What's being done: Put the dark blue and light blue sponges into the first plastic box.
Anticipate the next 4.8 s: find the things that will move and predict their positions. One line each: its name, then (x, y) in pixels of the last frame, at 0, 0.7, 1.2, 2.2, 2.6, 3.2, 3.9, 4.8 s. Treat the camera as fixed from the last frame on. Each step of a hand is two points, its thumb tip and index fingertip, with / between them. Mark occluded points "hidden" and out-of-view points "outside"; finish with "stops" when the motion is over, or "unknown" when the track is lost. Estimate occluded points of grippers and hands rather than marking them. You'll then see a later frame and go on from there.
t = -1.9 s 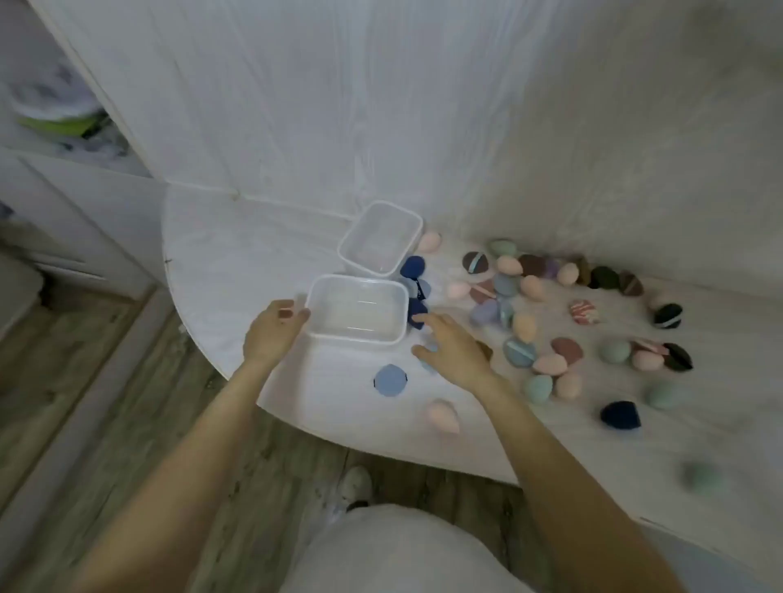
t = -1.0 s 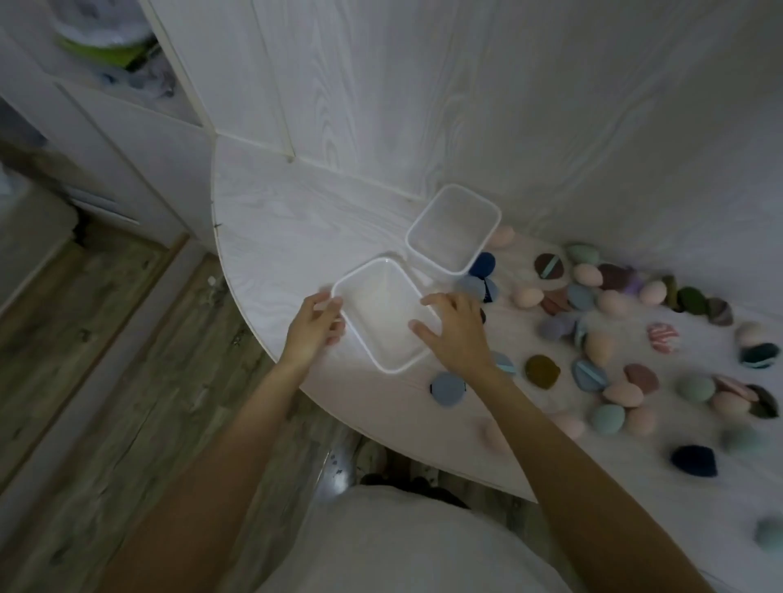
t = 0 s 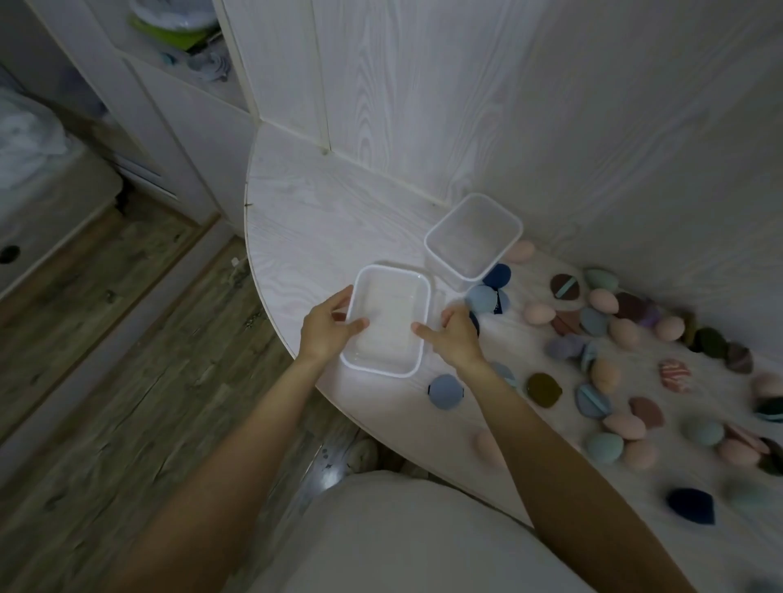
clear lid with white rim: (388, 319) (354, 265) (363, 257) (367, 250) stops
clear plastic box: (388, 324) (396, 315) (415, 318) (401, 313) (404, 313) (407, 317) stops
dark blue sponge: (473, 323) (473, 323) (473, 323) (473, 323) (487, 313) (384, 350) (392, 367) (394, 368)
dark blue sponge: (497, 276) (497, 276) (497, 276) (497, 276) (497, 276) (497, 276) (498, 276) (408, 344)
left hand: (368, 317)/(351, 285) (330, 275)/(338, 267) (328, 271)/(309, 265) (364, 344)/(348, 310) (367, 344)/(343, 311) (390, 368)/(378, 331) (400, 377)/(393, 359) (398, 378)/(395, 358)
right hand: (410, 324)/(436, 316) (419, 337)/(425, 335) (419, 355)/(436, 341) (473, 349)/(481, 332) (477, 325)/(484, 290) (379, 349)/(387, 346) (492, 286)/(499, 267) (413, 340)/(411, 333)

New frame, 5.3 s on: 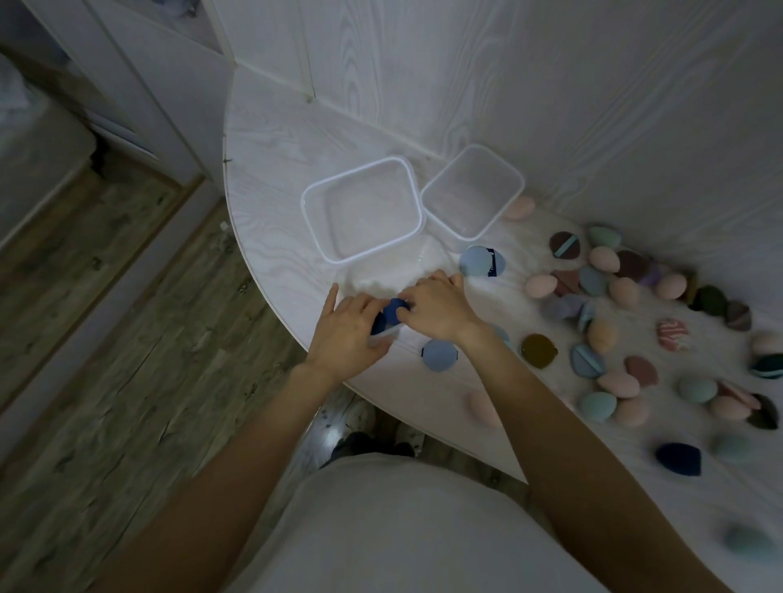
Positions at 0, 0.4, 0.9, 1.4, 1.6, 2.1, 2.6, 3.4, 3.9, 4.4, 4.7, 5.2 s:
dark blue sponge: (679, 459) (679, 459) (679, 459) (679, 459) (685, 459) (655, 426) (671, 381) (421, 287) (420, 308) stops
light blue-green sponge: (732, 447) (732, 447) (732, 447) (732, 447) (732, 447) (732, 441) (741, 423) (495, 293) (455, 271) (431, 294) (432, 304) (444, 303)
left hand: (388, 337)/(384, 302) (386, 329)/(380, 293) (503, 356)/(509, 340) (659, 432)/(670, 407) (683, 474)/(690, 434) (646, 438)/(662, 414) (681, 402)/(688, 365) (428, 301)/(429, 279) (429, 322)/(425, 292) (421, 323)/(416, 301) (419, 334)/(409, 317) (429, 324)/(420, 294)
right hand: (401, 306)/(406, 316) (406, 300)/(393, 291) (567, 391)/(562, 378) (693, 486)/(709, 451) (743, 479)/(750, 451) (727, 442)/(746, 426) (765, 417)/(747, 402) (494, 297)/(500, 279) (451, 280)/(458, 259) (443, 292)/(445, 292) (436, 297)/(443, 296) (453, 280)/(446, 284)

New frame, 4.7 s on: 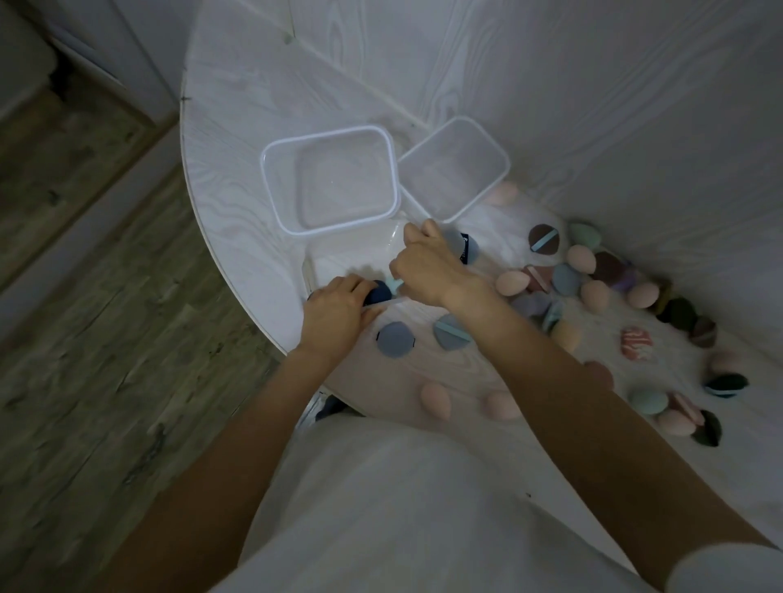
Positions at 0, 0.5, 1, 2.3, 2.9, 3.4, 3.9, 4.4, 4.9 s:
dark blue sponge: (378, 292) (379, 293) (390, 288) (386, 297) (388, 297) (390, 303) stops
light blue-green sponge: (584, 236) (584, 236) hidden (388, 271) (390, 268) stops
light blue-green sponge: (647, 400) (647, 400) (647, 400) (647, 400) (647, 400) (647, 400) (647, 400) (670, 403) (432, 329)
light blue-green sponge: (669, 547) (669, 547) (669, 547) (669, 547) (669, 547) (669, 547) (665, 517) (662, 487) (533, 378)
left hand: (376, 317)/(368, 298) (386, 308)/(381, 274) (421, 303)/(408, 285) (383, 323)/(374, 287) (388, 310)/(382, 288) (492, 358)/(497, 341) (668, 438)/(668, 416) (668, 412)/(675, 390) (441, 332)/(424, 302)
right hand: (398, 280)/(407, 279) (416, 264)/(409, 268) (568, 241)/(567, 236) (398, 268)/(402, 264) (401, 255)/(402, 259) (546, 360)/(538, 348) (656, 537)/(685, 523) (658, 494)/(673, 468) (528, 387)/(528, 357)

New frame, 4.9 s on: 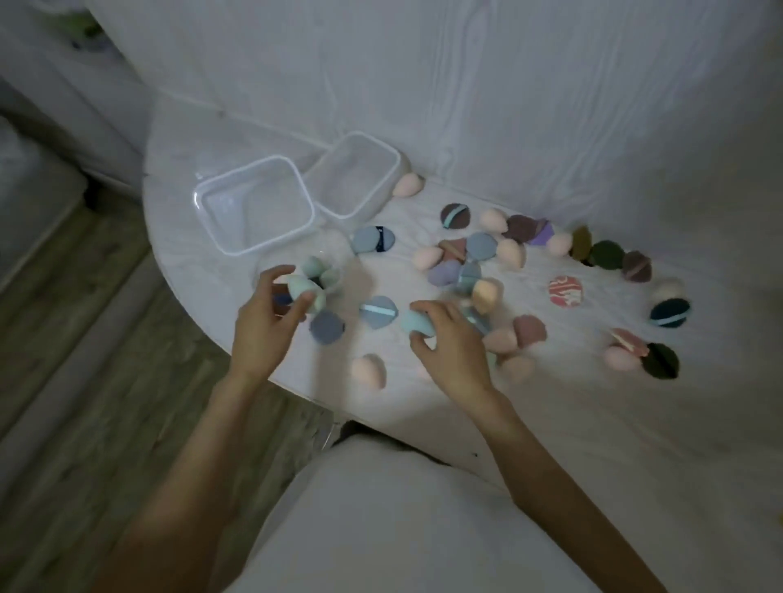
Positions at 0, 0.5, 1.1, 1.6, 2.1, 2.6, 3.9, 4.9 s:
light blue-green sponge: (305, 291) (260, 278) (256, 281) (266, 282) hidden hidden (281, 298) (281, 298)
light blue-green sponge: (418, 323) (295, 263) (265, 263) (282, 277) (290, 282) (307, 285) stops
light blue-green sponge: (465, 353) (465, 353) (465, 353) (465, 353) (465, 353) (465, 353) (487, 349) (347, 246)
peach-orange sponge: (486, 295) (486, 295) (486, 295) (486, 295) (486, 295) (486, 295) (484, 293) (257, 255)
left hand: (312, 291)/(297, 271) (256, 284)/(249, 269) (276, 292)/(262, 264) (290, 310)/(266, 267) (298, 315)/(283, 268) (310, 321)/(310, 272) (468, 319)/(481, 296) (262, 264)/(250, 244)
right hand: (416, 332)/(413, 306) (310, 275)/(312, 250) (283, 269)/(276, 257) (295, 274)/(285, 266) (295, 276)/(287, 256) (331, 276)/(316, 256) (489, 372)/(495, 349) (350, 261)/(343, 245)

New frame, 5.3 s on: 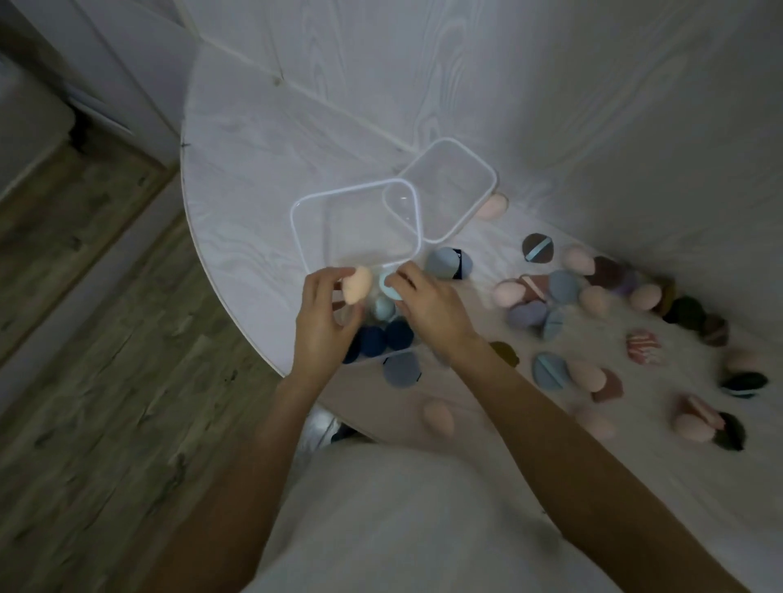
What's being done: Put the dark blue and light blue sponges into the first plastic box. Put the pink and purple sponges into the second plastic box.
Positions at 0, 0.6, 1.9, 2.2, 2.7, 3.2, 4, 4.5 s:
clear lid with white rim: (356, 229) (356, 229) (356, 229) (356, 229) (353, 240) (385, 325) (325, 275) (328, 199)
clear plastic box: (379, 312) (379, 312) (379, 312) (379, 312) (379, 312) (387, 332) (330, 282) (332, 208)
dark blue sponge: (351, 350) (351, 350) (351, 350) (351, 350) (351, 350) (359, 371) (310, 322) (327, 238)
dark blue sponge: (372, 341) (372, 341) (372, 341) (372, 341) (372, 341) (385, 357) (332, 303) (341, 224)
dark blue sponge: (399, 334) (399, 334) (399, 334) (399, 334) (399, 334) (409, 343) (352, 287) (355, 205)
light blue-green sponge: (429, 331) (429, 331) (429, 331) (429, 331) (429, 331) (431, 332) (370, 270) (366, 184)
light blue-green sponge: (411, 309) (411, 309) (411, 309) (411, 309) (411, 309) (410, 316) (346, 261) (342, 181)
light blue-green sponge: (359, 328) (359, 328) (359, 328) (359, 328) (359, 328) (364, 343) (306, 297) (317, 219)
light blue-green sponge: (383, 308) (383, 308) (383, 308) (383, 308) (383, 308) (387, 330) (326, 280) (330, 202)
light blue-green sponge: (390, 284) (389, 293) (391, 303) (384, 303) (385, 301) (389, 309) (321, 257) (318, 180)
peach-orange sponge: (356, 285) (360, 301) (364, 311) (365, 312) (359, 311) (363, 320) (301, 273) (307, 203)
left hand: (359, 300)/(352, 273) (363, 317)/(356, 291) (358, 319)/(350, 297) (353, 329)/(355, 307) (285, 240)/(303, 244) (357, 354)/(295, 300) (304, 298)/(256, 275) (314, 224)/(266, 211)
right hand: (413, 317)/(397, 293) (403, 313)/(394, 298) (400, 293)/(403, 283) (398, 300)/(389, 294) (403, 235)/(419, 202) (420, 368)/(416, 323) (385, 286)/(375, 251) (444, 230)/(452, 234)

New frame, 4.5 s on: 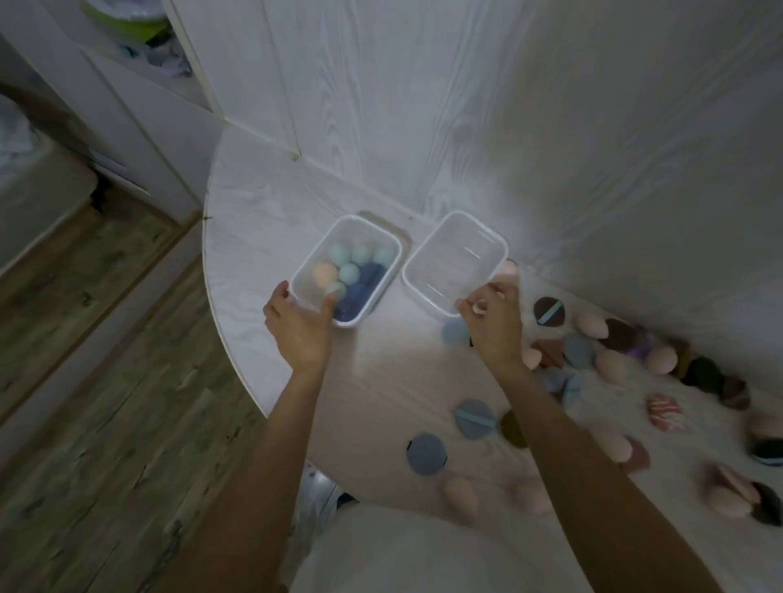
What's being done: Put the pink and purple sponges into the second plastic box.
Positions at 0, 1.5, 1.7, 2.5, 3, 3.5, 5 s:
clear lid with white rim: (455, 263) (440, 351) (430, 320) (390, 270) stops
clear plastic box: (453, 269) (446, 356) (453, 341) (433, 337) stops
light blue-green sponge: (384, 257) (398, 269) (398, 269) hidden hidden hidden hidden
light blue-green sponge: (361, 254) (377, 268) (377, 268) hidden hidden hidden hidden
light blue-green sponge: (336, 291) (348, 304) (348, 304) hidden hidden hidden hidden
light blue-green sponge: (349, 274) (364, 286) (364, 286) hidden hidden hidden hidden
light blue-green sponge: (339, 254) (355, 268) (355, 268) hidden hidden hidden hidden
pink sponge: (459, 496) (459, 496) (459, 496) (459, 496) (467, 496) (415, 388) (412, 391)
pink sponge: (531, 495) (531, 495) (531, 495) (535, 497) (538, 498) (535, 442) (431, 377)
left hand: (334, 295)/(287, 283) (467, 427)/(454, 355) (443, 376)/(436, 333) (376, 336)/(371, 338) (452, 505)/(475, 476) (425, 399)/(412, 378) (423, 403)/(423, 362)
right hand: (461, 299)/(468, 304) (496, 360)/(481, 359) (479, 378)/(468, 360) (480, 403)/(473, 381) (541, 509)/(534, 465) (527, 455)/(540, 431) (477, 342)/(471, 340)

